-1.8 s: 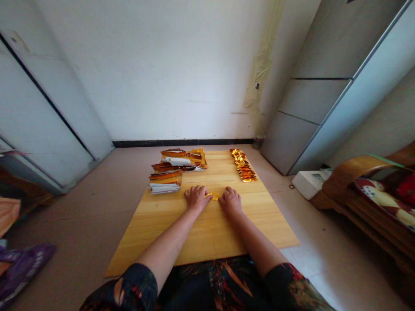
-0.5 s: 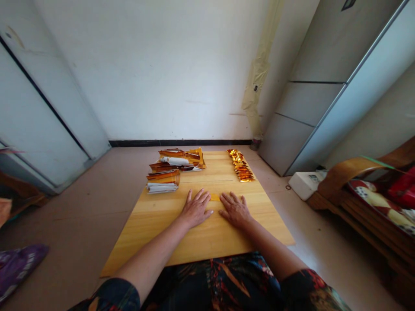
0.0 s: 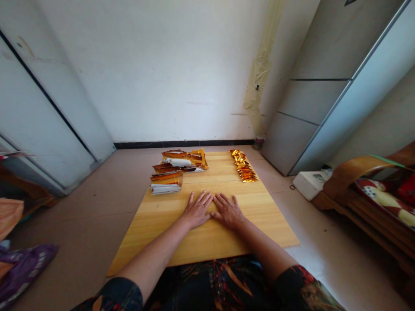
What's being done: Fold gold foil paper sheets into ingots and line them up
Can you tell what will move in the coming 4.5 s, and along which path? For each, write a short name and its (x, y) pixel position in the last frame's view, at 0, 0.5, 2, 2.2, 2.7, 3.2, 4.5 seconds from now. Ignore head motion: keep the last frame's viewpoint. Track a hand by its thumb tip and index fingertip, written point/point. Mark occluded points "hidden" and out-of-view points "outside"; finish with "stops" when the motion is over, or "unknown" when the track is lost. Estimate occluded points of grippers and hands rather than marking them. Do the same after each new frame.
left hand: (212, 213)/(214, 198) (206, 217)/(207, 200) (214, 203)/(215, 202) (213, 201)/(214, 202) stops

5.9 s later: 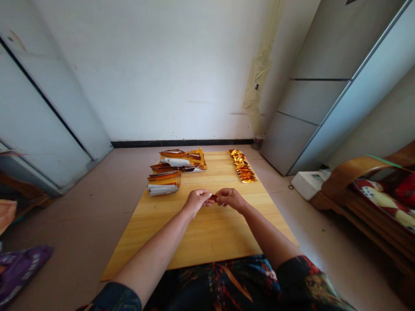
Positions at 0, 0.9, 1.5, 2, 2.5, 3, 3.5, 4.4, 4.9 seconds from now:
right hand: (216, 200)/(215, 198) (222, 197)/(220, 198) (215, 201)/(217, 201) (217, 202)/(218, 202) (215, 201)/(217, 201) (213, 198)/(214, 203) (212, 200)/(211, 204) stops

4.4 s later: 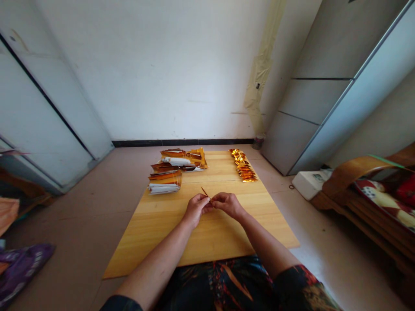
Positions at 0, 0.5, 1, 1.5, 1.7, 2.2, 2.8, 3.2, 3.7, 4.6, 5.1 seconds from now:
left hand: (211, 198)/(207, 200) (212, 200)/(209, 200) (212, 202)/(209, 201) (212, 201)/(209, 203) (211, 200)/(209, 203) (213, 200)/(211, 203) (216, 204)/(214, 206) (213, 200)/(212, 201) (209, 198)/(210, 202) (210, 200)/(210, 205) (212, 202)/(212, 206)
right hand: (214, 204)/(212, 202) (213, 203)/(211, 205) (215, 202)/(213, 205) (216, 201)/(214, 204) (216, 202)/(215, 204) (217, 201)/(216, 203) stops

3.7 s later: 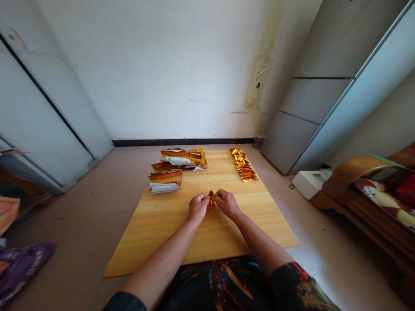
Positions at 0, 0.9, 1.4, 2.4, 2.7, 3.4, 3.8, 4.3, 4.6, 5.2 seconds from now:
folded gold foil ingot: (212, 201) (214, 201) (212, 196) (212, 195) (212, 196) (212, 194) (212, 195) (216, 195) (220, 196) (250, 186)
left hand: (210, 197)/(210, 202) (210, 200)/(210, 204) (213, 201)/(213, 206) (213, 199)/(212, 205) (214, 201)/(212, 205) (216, 199)/(213, 205) (214, 198)/(210, 187) (214, 197)/(213, 193) (217, 199)/(216, 194) (218, 204)/(214, 193)
right hand: (218, 197)/(216, 201) (217, 197)/(216, 201) (219, 198)/(219, 201) (219, 200)/(219, 200) (221, 196)/(221, 200) (221, 197)/(222, 200) (223, 195)/(223, 199) (227, 196)/(226, 191) (225, 196)/(222, 196) (257, 184)/(255, 187)

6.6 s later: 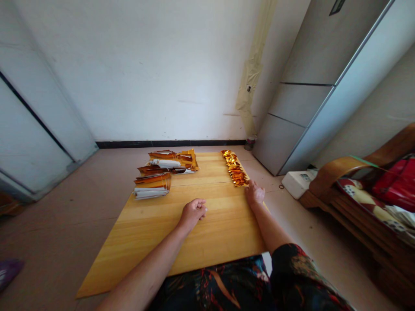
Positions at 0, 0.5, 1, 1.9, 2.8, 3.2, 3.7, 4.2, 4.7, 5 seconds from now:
gold foil sheet with white back: hidden hidden hidden hidden hidden (156, 189) (155, 186) (153, 180) (187, 185) (199, 194)
left hand: (207, 209)/(206, 203) (207, 209)/(206, 203) (207, 209)/(206, 204) (160, 189)/(161, 181) (155, 194)/(154, 200) (154, 190)/(156, 192) (151, 185)/(152, 187) (144, 179)/(147, 177) (171, 193)/(180, 195) (182, 202)/(191, 204)
right hand: (247, 187)/(247, 184) (238, 189)/(239, 188) (238, 188)/(239, 187) (205, 206)/(206, 210) (203, 206)/(204, 209) (203, 206)/(204, 209) (204, 206)/(204, 209) (203, 206)/(204, 209) (207, 204)/(203, 203) (218, 199)/(214, 188)

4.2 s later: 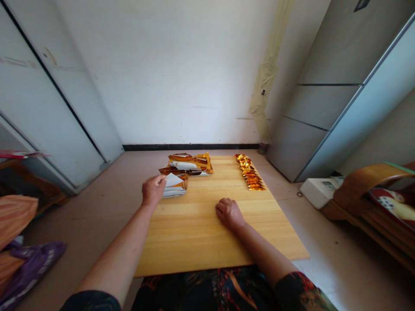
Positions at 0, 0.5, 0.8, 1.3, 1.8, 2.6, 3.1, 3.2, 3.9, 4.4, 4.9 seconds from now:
gold foil sheet with white back: (172, 181) (204, 186) (214, 196) (216, 189) (215, 189) (220, 201) (217, 214) (216, 215) (212, 206) stops
left hand: (165, 179)/(167, 177) (189, 194)/(197, 196) (199, 203)/(207, 205) (210, 196)/(210, 183) (213, 197)/(210, 187) (205, 204)/(218, 196) (204, 221)/(219, 219) (204, 222)/(219, 220) (209, 210)/(211, 202) (203, 209)/(207, 194) (202, 211)/(208, 213)
right hand: (218, 208)/(218, 211) (221, 206)/(217, 205) (233, 202)/(228, 191) (217, 198)/(215, 201) (208, 209)/(204, 194) (218, 209)/(212, 201) (235, 204)/(228, 197) (234, 205)/(226, 197) (220, 205)/(216, 207) (218, 198)/(218, 195) (217, 201)/(218, 198)

